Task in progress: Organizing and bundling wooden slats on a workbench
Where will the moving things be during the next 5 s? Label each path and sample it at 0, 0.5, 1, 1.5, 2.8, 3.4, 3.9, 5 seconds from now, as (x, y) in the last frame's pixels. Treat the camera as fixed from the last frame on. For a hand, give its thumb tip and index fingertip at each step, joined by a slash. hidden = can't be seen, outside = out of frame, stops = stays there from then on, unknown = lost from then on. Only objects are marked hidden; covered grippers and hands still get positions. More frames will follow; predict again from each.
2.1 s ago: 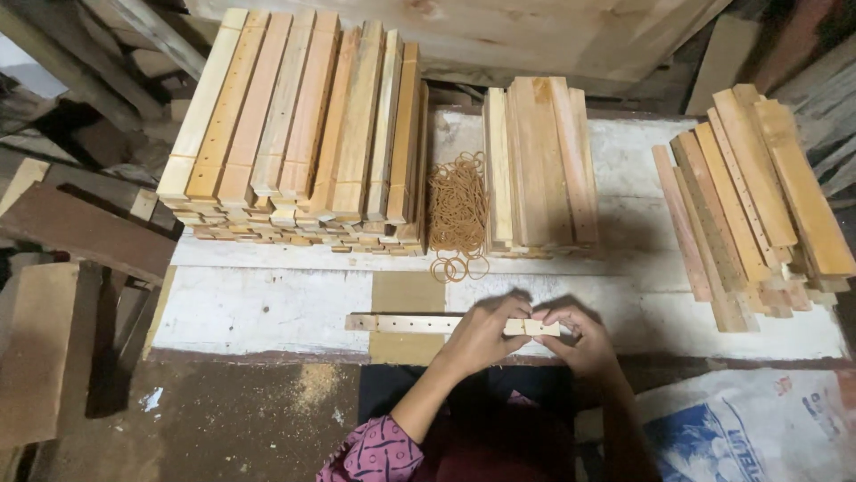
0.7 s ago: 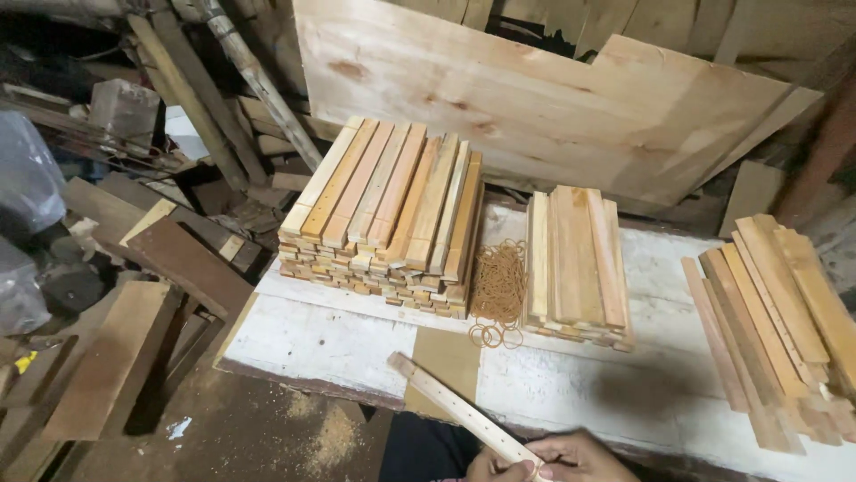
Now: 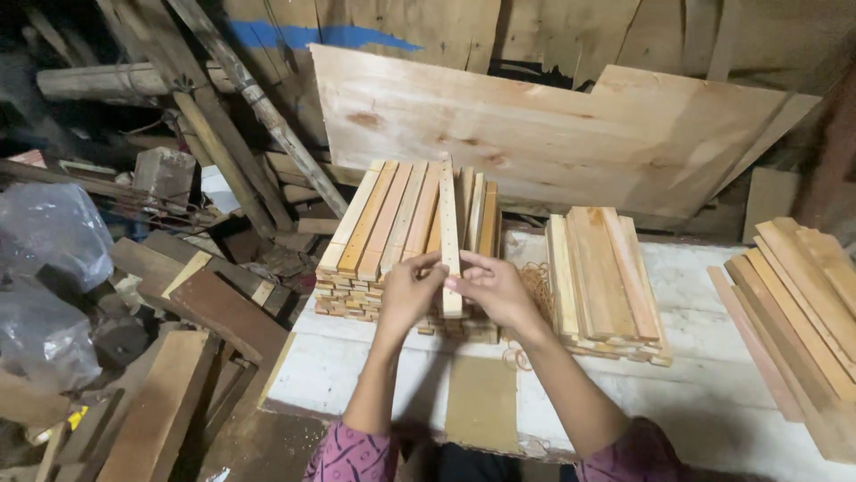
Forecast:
pale bundle of drilled wooden slats: (449, 234) (438, 213) (442, 225) stops
pinkish bundle of drilled wooden slats: (629, 272) (629, 272) (629, 272) (631, 268) (645, 279) (638, 279) (644, 281) (533, 404)
left hand: (448, 269)/(442, 255) (429, 228)/(427, 232) (529, 269)/(533, 267) (636, 332)/(641, 318) (655, 339)/(653, 318) (650, 341)/(642, 331) (669, 342)/(644, 325) (490, 419)/(498, 398)
right hand: (447, 289)/(461, 255) (424, 248)/(437, 241) (530, 291)/(531, 275) (637, 336)/(649, 317) (660, 345)/(657, 330) (630, 292)/(638, 294) (635, 292)/(645, 297) (617, 414)/(626, 402)

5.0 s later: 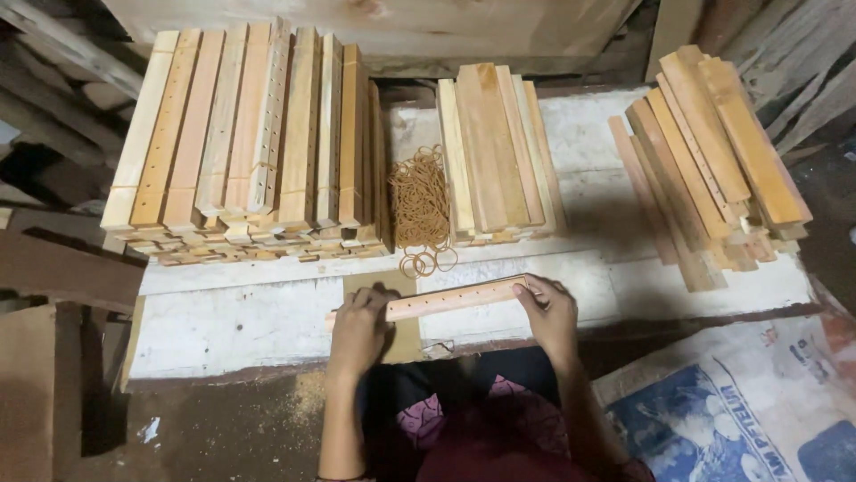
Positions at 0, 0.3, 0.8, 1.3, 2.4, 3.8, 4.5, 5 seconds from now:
pinkish bundle of drilled wooden slats: (435, 301) (423, 303) (420, 300) (427, 297) (425, 301) (421, 303) (428, 302) (417, 306)
left hand: (391, 329)/(396, 306) (418, 326)/(416, 295) (493, 304)/(482, 279) (498, 305)/(487, 282) (494, 297)/(482, 278) (350, 335)/(344, 311) (489, 310)/(480, 282) (484, 308)/(471, 301)
right hand: (516, 290)/(524, 276) (532, 293)/(527, 275) (525, 298)/(521, 276) (529, 291)/(523, 279) (525, 290)/(523, 276) (523, 286)/(529, 288) (528, 285)/(525, 275) (406, 263)/(403, 268)

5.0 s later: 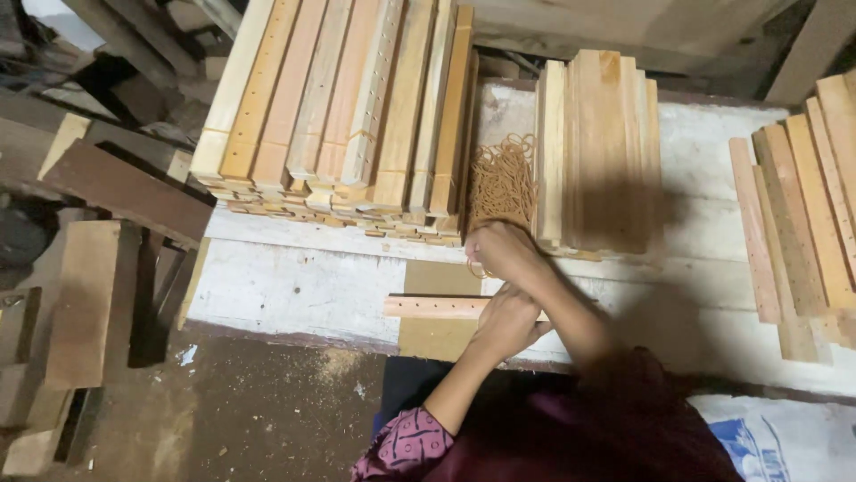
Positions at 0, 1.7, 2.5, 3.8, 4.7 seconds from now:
tan rubber band: (477, 266) (595, 317) (585, 318) (567, 321) (568, 327)
left hand: (550, 324)/(536, 312) (556, 336)/(552, 310) (567, 306)/(567, 273) (557, 343)/(548, 320) (538, 341)/(549, 330)
right hand: (474, 257)/(470, 261) (574, 330)/(586, 300) (629, 370)/(617, 352) (562, 339)/(559, 310) (550, 340)/(545, 302)

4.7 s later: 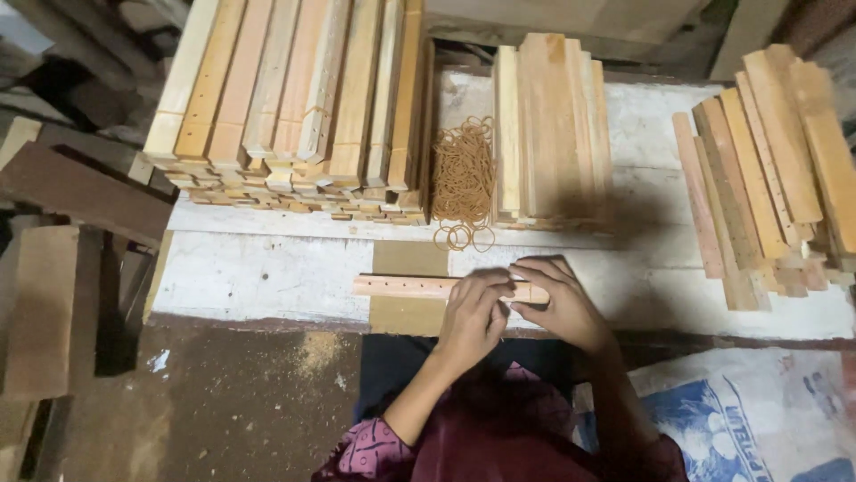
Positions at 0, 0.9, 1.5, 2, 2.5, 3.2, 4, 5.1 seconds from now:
pinkish bundle of drilled wooden slats: (452, 288) (592, 228) (453, 281) (453, 284) (453, 284) (477, 286) (462, 282) (451, 287)
tan rubber band: (530, 292) (543, 273) (381, 283) (383, 284) (382, 284) (410, 287) (382, 283) (381, 287)
left hand: (501, 305)/(511, 293) (549, 292)/(539, 256) (475, 298)/(478, 274) (505, 299)/(505, 269) (508, 296)/(507, 270) (419, 302)/(417, 272) (398, 297)/(383, 271) (500, 299)/(487, 268)
right hand: (515, 307)/(508, 270) (549, 284)/(551, 271) (562, 274)/(561, 260) (538, 299)/(549, 262) (539, 294)/(546, 269) (544, 298)/(549, 269) (541, 295)/(547, 267) (444, 242)/(442, 241)

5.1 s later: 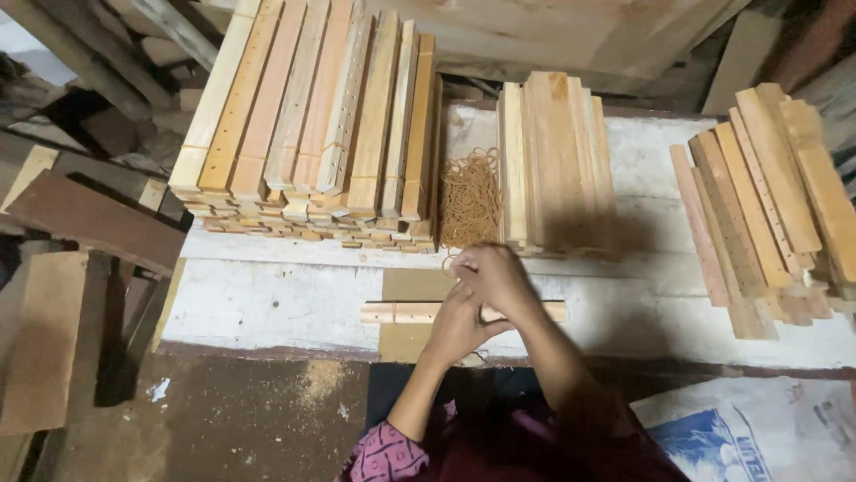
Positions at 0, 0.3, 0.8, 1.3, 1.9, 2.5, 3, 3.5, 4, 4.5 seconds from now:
pinkish bundle of drilled wooden slats: (463, 312) (464, 307) (463, 304) (464, 305) (473, 301) (477, 301) (470, 310) stops
tan rubber band: (455, 266) (441, 247) (525, 303) (576, 309) (538, 307) (542, 303) (549, 314) (544, 314) stops
left hand: (512, 324)/(499, 293) (506, 324)/(496, 305) (528, 309)/(523, 282) (536, 322)/(532, 291) (546, 320)/(540, 284) (550, 311)/(546, 283) (547, 331)/(539, 303) (531, 326)/(531, 305) stops
right hand: (457, 267)/(454, 266) (434, 259)/(441, 256) (536, 303)/(538, 292) (566, 326)/(579, 295) (525, 330)/(533, 309) (588, 324)/(570, 305) (567, 315)/(568, 293) (545, 332)/(537, 297) (543, 325)/(535, 294) (536, 328)/(531, 296)

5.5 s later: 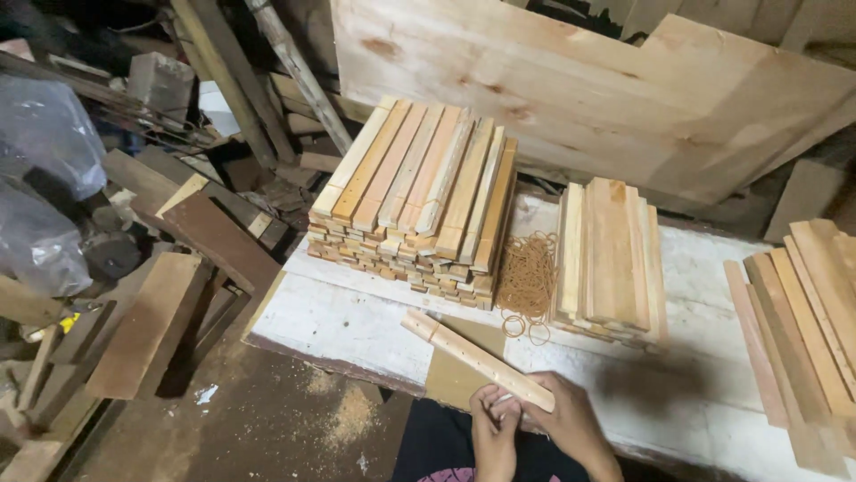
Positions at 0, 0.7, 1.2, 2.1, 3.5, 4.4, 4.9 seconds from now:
pinkish bundle of drilled wooden slats: (479, 360) (421, 171) (439, 161) (425, 156) stops
tan rubber band: (432, 332) (432, 103) (455, 107) (470, 104) hidden hidden hidden
tan rubber band: (524, 388) hidden hidden (412, 190) stops
gray-brown wooden slat: (778, 362) (778, 362) (778, 362) (778, 362) (778, 362) (756, 333) hidden
left hand: (514, 405)/(495, 388) (419, 200)/(414, 175) (432, 169)/(433, 159) (659, 333)/(672, 311) (766, 405)/(762, 376) (745, 381)/(731, 363) (749, 383)/(729, 371)
right hand: (524, 402)/(525, 380) (401, 214)/(428, 187) (417, 177)/(434, 178) (642, 324)/(644, 324) (810, 414)/(818, 417) (742, 399)/(760, 399) (717, 389)/(732, 383)

